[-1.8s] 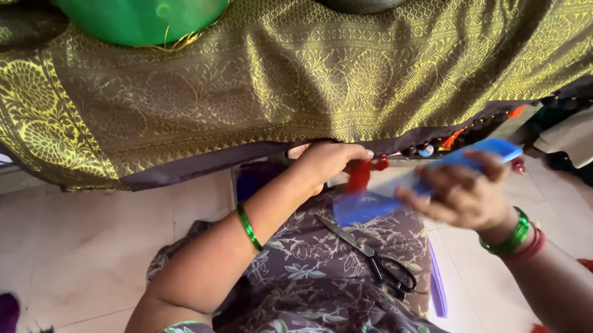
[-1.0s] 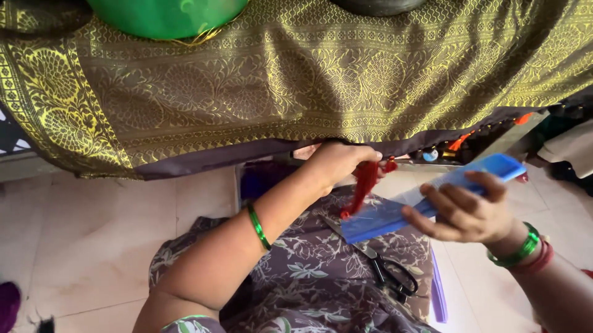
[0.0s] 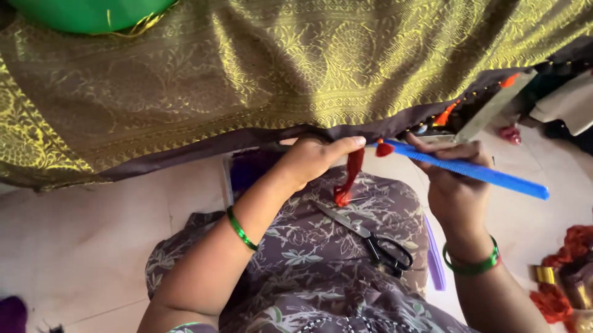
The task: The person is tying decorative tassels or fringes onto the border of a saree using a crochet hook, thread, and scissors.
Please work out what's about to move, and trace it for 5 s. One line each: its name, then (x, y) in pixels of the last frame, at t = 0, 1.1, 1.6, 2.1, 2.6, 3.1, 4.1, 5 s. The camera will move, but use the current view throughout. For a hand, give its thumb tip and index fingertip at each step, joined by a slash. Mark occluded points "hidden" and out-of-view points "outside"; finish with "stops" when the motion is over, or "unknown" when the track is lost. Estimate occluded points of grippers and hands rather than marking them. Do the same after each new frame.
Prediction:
blue plastic comb: (461, 168) (308, 258) stops
red silk thread bundle: (351, 174) (345, 165) (339, 184) (336, 187) (334, 185) (337, 192) (333, 186) (331, 188)
left hand: (357, 143)/(362, 149) (345, 154)/(356, 157) (348, 154)/(342, 151) (346, 150)/(345, 151) (352, 144)/(344, 157) (352, 163)/(341, 159) (352, 143)/(349, 145) (355, 144)/(351, 158)
right hand: (421, 161)/(437, 160) (382, 155)/(369, 148) (357, 147)/(351, 148) (351, 143)/(344, 141) (350, 158)/(342, 162) (360, 136)/(351, 146) (349, 150)/(339, 155) (357, 156)/(343, 166)

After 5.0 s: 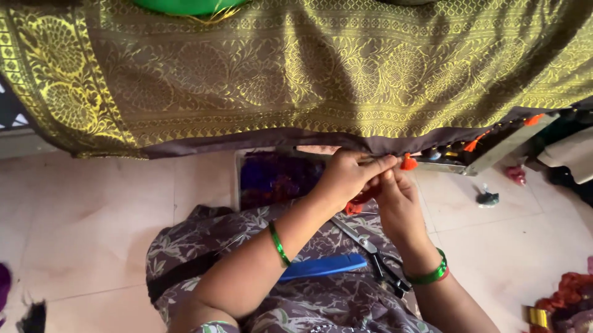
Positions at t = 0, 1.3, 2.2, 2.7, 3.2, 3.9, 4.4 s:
red silk thread bundle: (359, 200) (358, 213) (387, 178) (362, 203) (360, 203) (365, 202) (364, 200)
gold thread strand: hidden (216, 31) (370, 145) (371, 185) (373, 176) (376, 162) (374, 173)
left hand: (391, 161)/(383, 174) (396, 163)/(393, 158) (399, 157)/(403, 163) (385, 148)/(394, 155) (392, 152)/(387, 171) (399, 154)/(399, 166) (390, 146)/(395, 155)
right hand: (390, 172)/(375, 180) (247, 55)/(236, 43) (399, 195)/(400, 194) unknown

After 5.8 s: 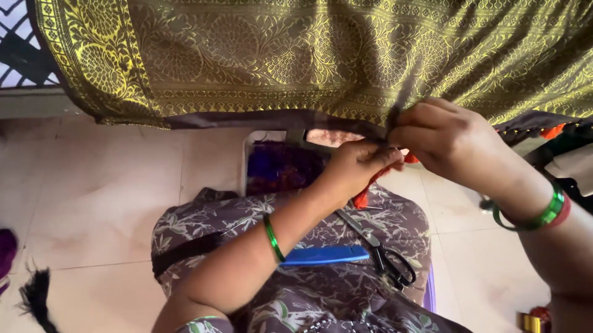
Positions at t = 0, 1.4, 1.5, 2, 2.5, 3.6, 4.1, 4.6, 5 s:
red silk thread bundle: (365, 192) (394, 144) (393, 146) hidden hidden (399, 147) (382, 150) (365, 152) (394, 146)
left hand: (398, 157)/(402, 164) (389, 148)/(391, 147) (388, 147)/(389, 147) (396, 149)/(402, 142) (395, 151)/(396, 146) (392, 150)/(392, 145) (394, 149)/(389, 144) (385, 148)/(381, 145) (391, 151)/(386, 145)
right hand: (407, 139)/(398, 133) (421, 175)/(406, 167) (417, 173)/(403, 167) (405, 126)/(402, 122) (410, 147)/(421, 137) (410, 170)/(409, 163) (392, 134)/(386, 129) (403, 132)/(404, 129) (402, 148)/(402, 147)

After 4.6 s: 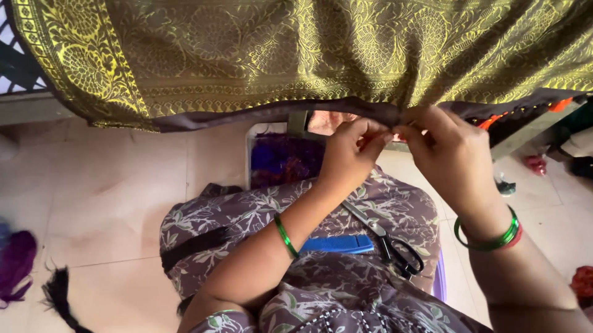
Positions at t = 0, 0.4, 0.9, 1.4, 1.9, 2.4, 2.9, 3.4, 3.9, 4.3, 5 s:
red silk thread bundle: (366, 142) (396, 136) (396, 133) (397, 130) (396, 132) (384, 162) (382, 164) (402, 137) (395, 152) (398, 147) (401, 126)
left hand: (386, 138)/(382, 135) (392, 141)/(387, 135) (387, 129)/(384, 142) (400, 144)/(391, 144) (400, 147)/(398, 139) (395, 138)/(392, 140) (397, 145)/(397, 142) (401, 160)/(401, 154) (390, 142)/(411, 117) (398, 136)/(396, 134) (404, 139)/(398, 133)
right hand: (404, 120)/(404, 117) (405, 137)/(405, 136) (399, 136)/(398, 136) (400, 136)/(399, 135) (411, 150)/(413, 144) (408, 135)/(409, 126) (407, 143)/(411, 135) (424, 126)/(430, 124) (409, 148)/(406, 146) (415, 143)/(412, 136) (404, 157)/(406, 148)

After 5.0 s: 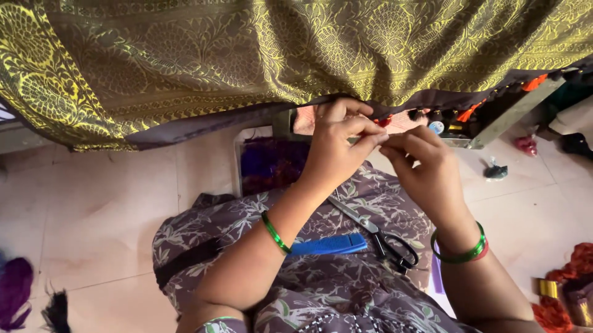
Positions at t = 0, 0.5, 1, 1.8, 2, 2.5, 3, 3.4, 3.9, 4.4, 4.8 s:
black-handled scissors: (372, 228) (372, 228) (372, 228) (372, 228) (372, 228) (372, 228) (372, 228) (372, 228) (380, 236) (424, 228) (429, 198)
red silk thread bundle: (378, 123) (366, 148) (370, 141) (376, 129) (375, 136) (373, 154) (370, 137) (356, 162) (354, 163) (350, 161) (346, 164)
gold thread strand: hidden hidden hidden hidden hidden hidden (376, 144) (370, 128) (368, 124) (364, 120) (360, 118)
left hand: (382, 135)/(376, 130) (371, 132)/(369, 130) (368, 134)/(364, 131) (372, 138)/(368, 135) (375, 140)/(371, 134) (364, 134)/(364, 132) (371, 151)/(367, 148) (370, 141)/(368, 143) (364, 133)/(359, 133) (358, 111)/(354, 117) (348, 125)/(357, 115)
right hand: (384, 153)/(385, 144) (377, 133)/(389, 98) (383, 133)/(376, 123) (402, 136)/(410, 122) (379, 145)/(383, 131) (409, 142)/(417, 139) (387, 157)/(386, 155) (381, 243)/(374, 238) (408, 279)/(403, 245) (439, 254)/(431, 244) (446, 234)/(449, 224)

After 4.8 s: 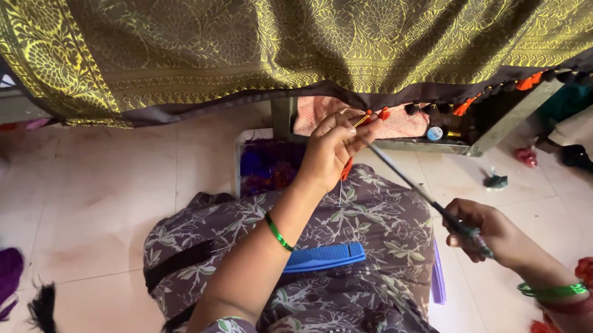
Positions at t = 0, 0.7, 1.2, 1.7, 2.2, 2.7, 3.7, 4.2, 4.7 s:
black-handled scissors: (428, 199) (425, 188) (463, 165) (434, 135) (424, 136) (428, 212) (380, 274) stops
red silk thread bundle: (347, 166) (346, 170) (351, 156) (350, 158) (351, 159) (344, 159) (306, 174) (344, 165) (348, 165)
gold thread strand: (361, 121) (353, 133) hidden hidden hidden hidden hidden hidden hidden
left hand: (350, 128)/(358, 118) (345, 140)/(344, 138) (366, 119)/(373, 121) (358, 129)/(365, 132) (361, 131)/(367, 134) (338, 130)/(347, 128) (249, 147)/(255, 141) (288, 175)/(284, 176) (312, 188)/(317, 167)
right hand: (445, 238)/(449, 229) (438, 229)/(442, 217) (479, 213)/(491, 190) (452, 183)/(467, 141) (445, 183)/(456, 145) (451, 243)/(445, 224) (381, 177)/(378, 173) (353, 154)/(347, 145) (404, 138)/(409, 133)

